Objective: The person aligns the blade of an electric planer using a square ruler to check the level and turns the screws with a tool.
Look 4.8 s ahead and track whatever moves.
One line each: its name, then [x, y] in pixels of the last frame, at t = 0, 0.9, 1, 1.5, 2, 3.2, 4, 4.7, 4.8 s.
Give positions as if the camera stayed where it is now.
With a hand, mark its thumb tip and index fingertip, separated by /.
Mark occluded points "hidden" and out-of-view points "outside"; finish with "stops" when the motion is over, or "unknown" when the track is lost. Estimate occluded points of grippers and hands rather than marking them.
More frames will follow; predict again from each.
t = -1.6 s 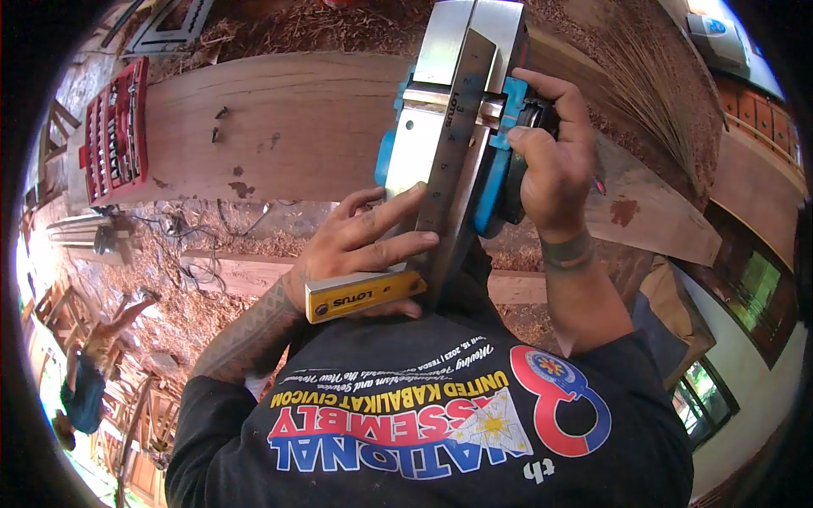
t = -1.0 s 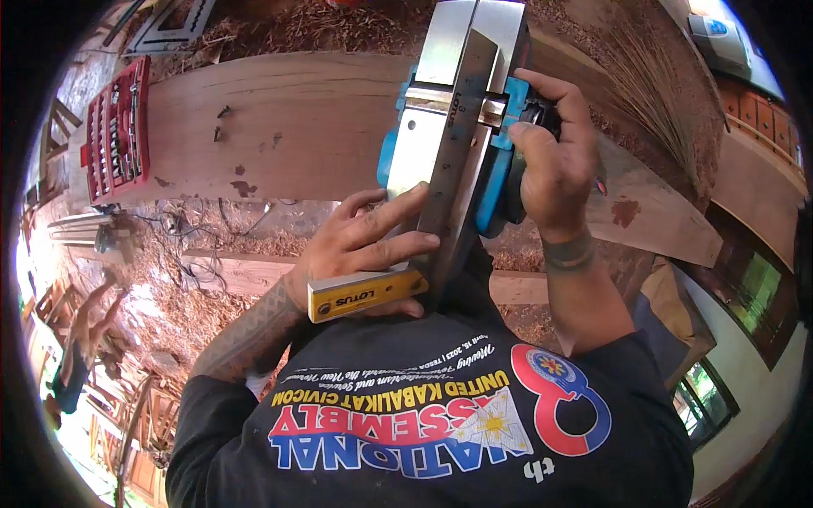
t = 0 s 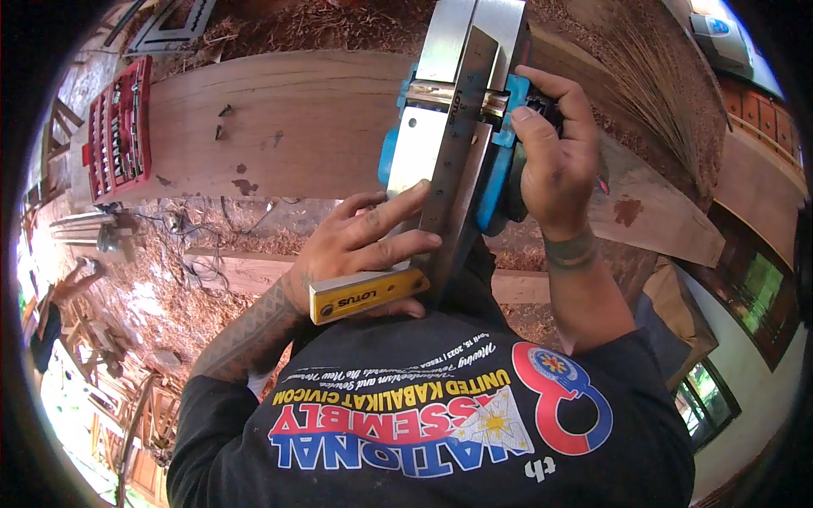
left hand: [417, 316]/[433, 241] [411, 317]/[433, 239] [413, 316]/[433, 239] [414, 319]/[436, 241] [414, 319]/[434, 239] [414, 321]/[433, 243] [408, 278]/[434, 242] stops

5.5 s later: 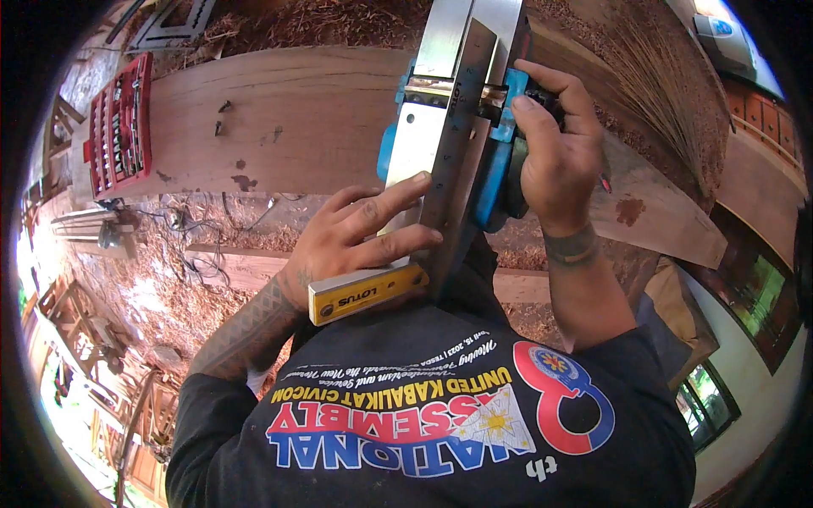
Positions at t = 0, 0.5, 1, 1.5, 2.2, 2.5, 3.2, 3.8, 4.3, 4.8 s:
left hand: [412, 279]/[431, 236] [408, 267]/[430, 233] [424, 290]/[435, 242] [429, 286]/[436, 246] [427, 284]/[438, 257] [415, 281]/[427, 262] [421, 276]/[432, 260] [418, 279]/[429, 262] stops
right hand: [519, 101]/[519, 72] [518, 118]/[517, 74] [523, 113]/[520, 72] [525, 113]/[520, 70] [524, 117]/[520, 73] [526, 126]/[522, 71] [531, 115]/[521, 69] [529, 124]/[521, 69] [528, 119]/[520, 66] [527, 128]/[517, 68]

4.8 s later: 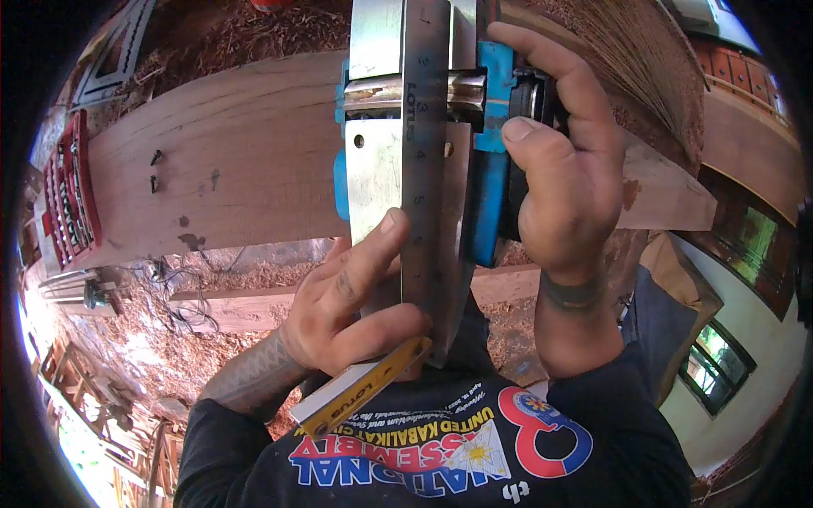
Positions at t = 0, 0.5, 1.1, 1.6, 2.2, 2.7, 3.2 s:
steel try square with yellow handle: [422, 224] [421, 223] [422, 221] [420, 219] [419, 218] [421, 217] [400, 229]
right hand: [528, 124]/[499, 40] [525, 112]/[500, 37] [529, 102]/[503, 35] [551, 95]/[497, 38] [548, 97]/[498, 37] [541, 91]/[493, 35] [514, 94]/[499, 39]

